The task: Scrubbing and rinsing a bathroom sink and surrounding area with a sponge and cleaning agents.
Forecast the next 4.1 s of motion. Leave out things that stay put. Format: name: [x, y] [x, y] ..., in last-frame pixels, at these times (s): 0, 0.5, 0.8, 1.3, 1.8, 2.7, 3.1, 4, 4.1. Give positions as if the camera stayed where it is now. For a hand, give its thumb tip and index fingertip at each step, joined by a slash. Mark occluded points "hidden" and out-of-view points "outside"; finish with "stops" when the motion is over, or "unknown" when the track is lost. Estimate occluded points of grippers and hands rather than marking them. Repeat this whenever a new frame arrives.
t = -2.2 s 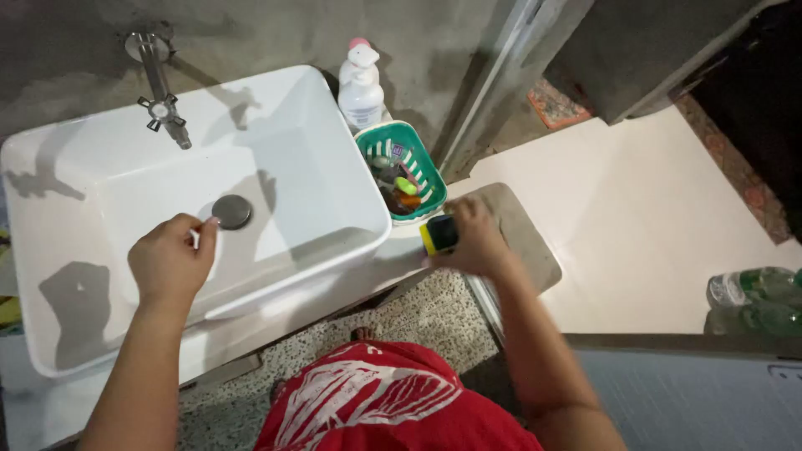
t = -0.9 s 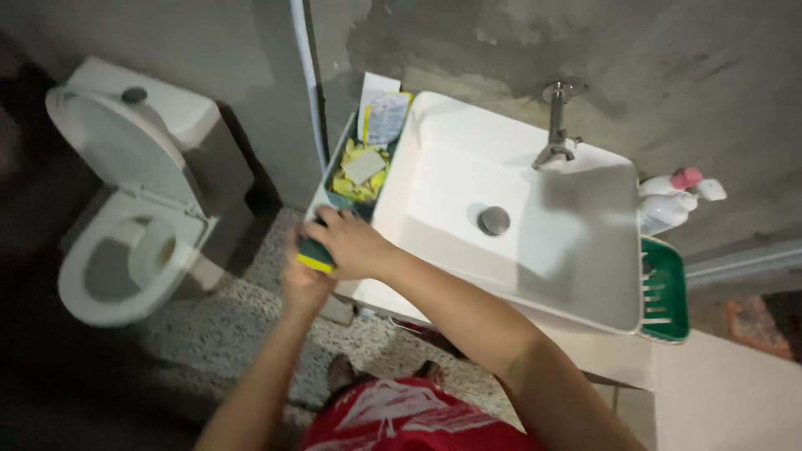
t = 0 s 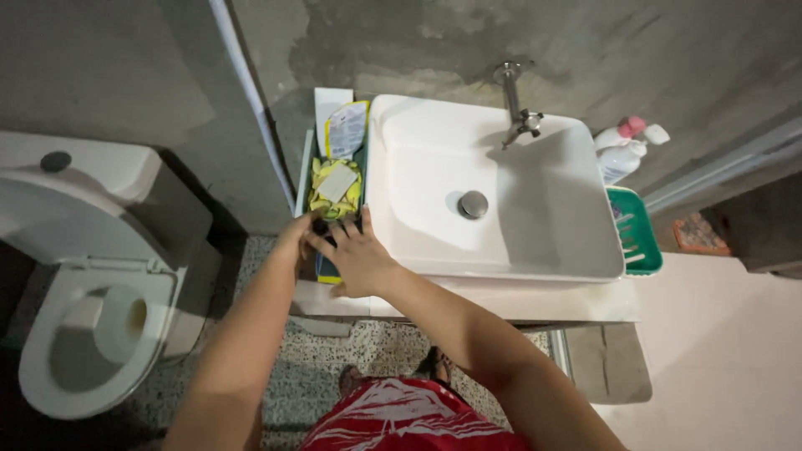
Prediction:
long green tray of yellow items and packets: [336, 169] [320, 179] [323, 178] [294, 173] [228, 199] outside outside outside outside
left hand: [326, 204]/[333, 215] [311, 214]/[322, 211] [302, 217]/[313, 211] [277, 220]/[284, 214] [219, 266]/[210, 252] outside outside outside outside
right hand: [331, 299]/[309, 233] [327, 290]/[318, 233] [330, 276]/[328, 214] [328, 266]/[333, 206] [272, 211]/[281, 143] outside/[114, 437] outside outside outside

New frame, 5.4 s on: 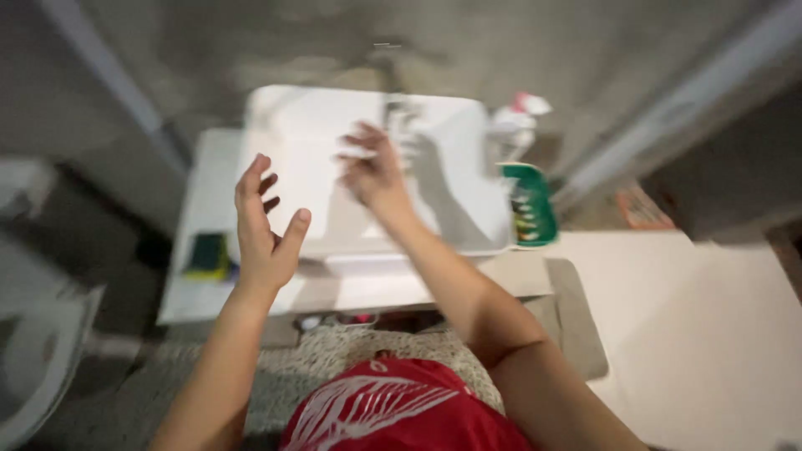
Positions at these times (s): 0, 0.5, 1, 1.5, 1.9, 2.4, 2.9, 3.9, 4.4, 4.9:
white pump bottle with teal label: [514, 135] [514, 135] [534, 83] [570, 3] [477, 22] outside outside outside outside outside
white bottle with pink pump: [509, 116] [509, 116] [509, 116] [529, 86] [550, 53] [52, 115] outside outside outside outside
left hand: [306, 209]/[260, 159] [491, 139]/[481, 93] [535, 99]/[531, 60] [591, 13]/outside [503, 25]/outside outside outside outside outside outside
right hand: [353, 163]/[363, 125] [517, 122]/[523, 89] [546, 77]/[562, 54] [525, 69]/[538, 44] outside/[577, 9] outside outside outside outside outside

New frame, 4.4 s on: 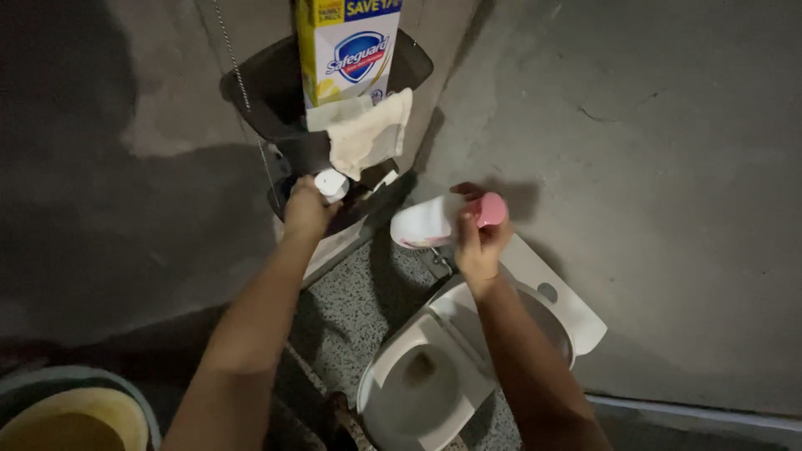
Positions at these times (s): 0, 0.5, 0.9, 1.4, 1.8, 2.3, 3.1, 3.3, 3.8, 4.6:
white pump bottle with teal label: [327, 192] [331, 199] [335, 208] [322, 198] [319, 201] [309, 189] hidden hidden hidden hidden
white bottle with pink pump: [436, 220] [430, 215] [445, 140] [306, 92] [298, 94] [313, 86] hidden hidden hidden hidden
left hand: [340, 206]/[316, 190] [343, 213]/[325, 196] [346, 202]/[322, 207] [333, 206]/[304, 182] [306, 196]/[298, 192] [355, 229]/[326, 192] [578, 417]/[605, 356] outside outside outside
right hand: [469, 208]/[472, 196] [456, 209]/[461, 203] [531, 138]/[539, 103] [288, 37]/[326, 29] [282, 81]/[316, 36] [360, 121]/[393, 60] [629, 414]/[697, 392] outside outside outside

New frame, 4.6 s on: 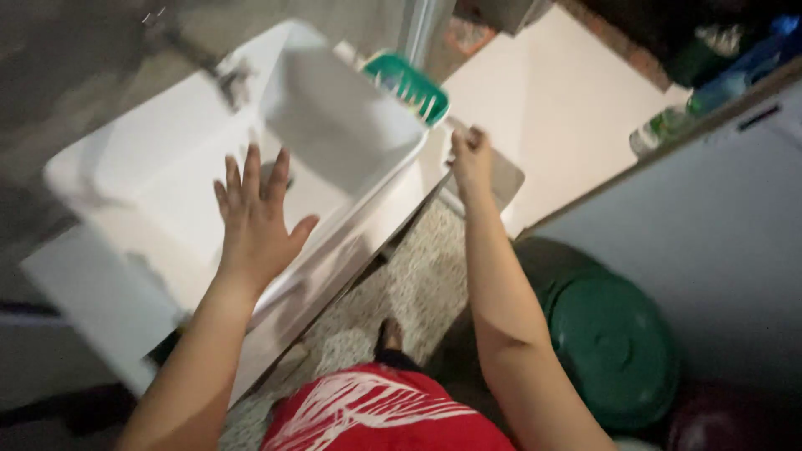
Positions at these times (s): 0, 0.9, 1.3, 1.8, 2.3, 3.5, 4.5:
green slotted basket of toiletries: [407, 89] [404, 134] outside outside outside outside hidden
left hand: [317, 219]/[285, 151] [380, 208]/[346, 165] outside [726, 439]/[746, 440] [572, 420]/[583, 415] outside outside
right hand: [454, 132]/[469, 125] [434, 167]/[439, 153] [251, 430]/[229, 418] outside [548, 450]/outside outside outside

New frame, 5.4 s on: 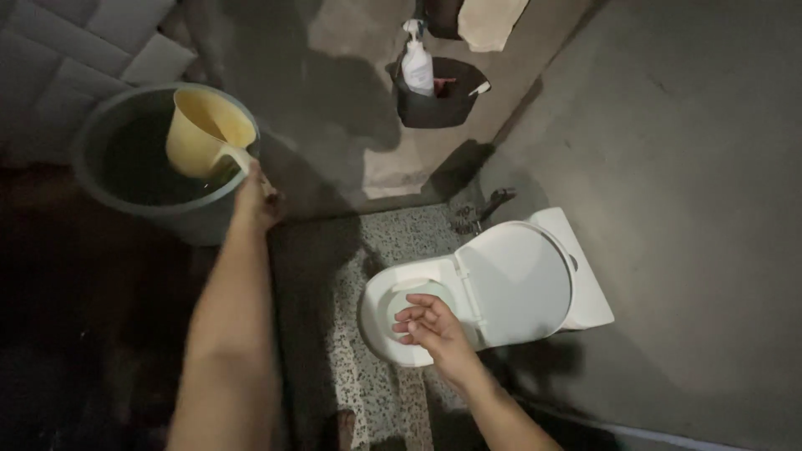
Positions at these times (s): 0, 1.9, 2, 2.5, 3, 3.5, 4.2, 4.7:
yellow water dipper: [208, 132] outside outside outside outside outside outside outside
left hand: [260, 169]/[254, 185] outside outside outside outside outside outside outside
right hand: [412, 324]/[409, 300] outside outside outside outside outside outside outside

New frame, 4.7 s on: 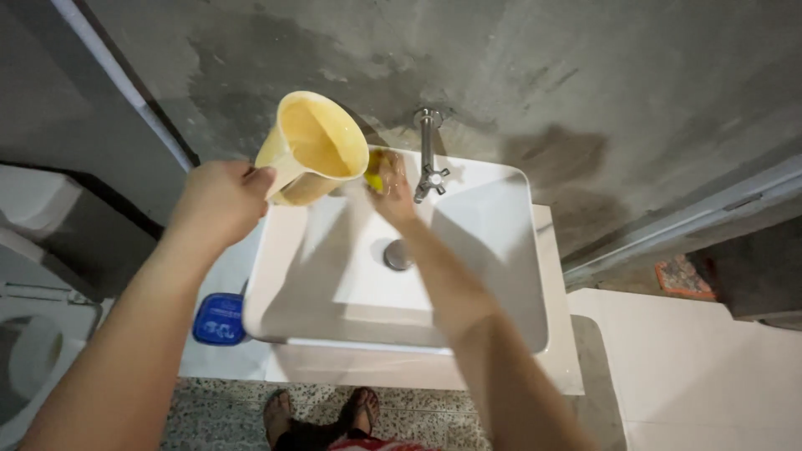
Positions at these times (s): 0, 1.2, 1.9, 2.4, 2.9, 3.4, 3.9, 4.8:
yellow and green sponge: [376, 177] [417, 179] [362, 209] [400, 196] [403, 201] [428, 219] [389, 249] [429, 206]
yellow water dipper: [313, 147] [251, 166] [312, 155] [336, 172] [342, 156] [327, 182] [335, 203] [377, 199]
left hand: [275, 171]/[260, 184] [231, 220]/[220, 227] [280, 190]/[262, 204] [289, 220]/[270, 228] [311, 207]/[293, 216] [320, 223]/[296, 231] [343, 244]/[322, 251] [385, 243]/[358, 256]
right hand: [369, 181]/[376, 162] [409, 186]/[400, 175] [359, 220]/[373, 201] [416, 205]/[396, 201] [409, 207]/[406, 202] [435, 235]/[430, 220] [405, 250]/[407, 231] [438, 220]/[437, 214]

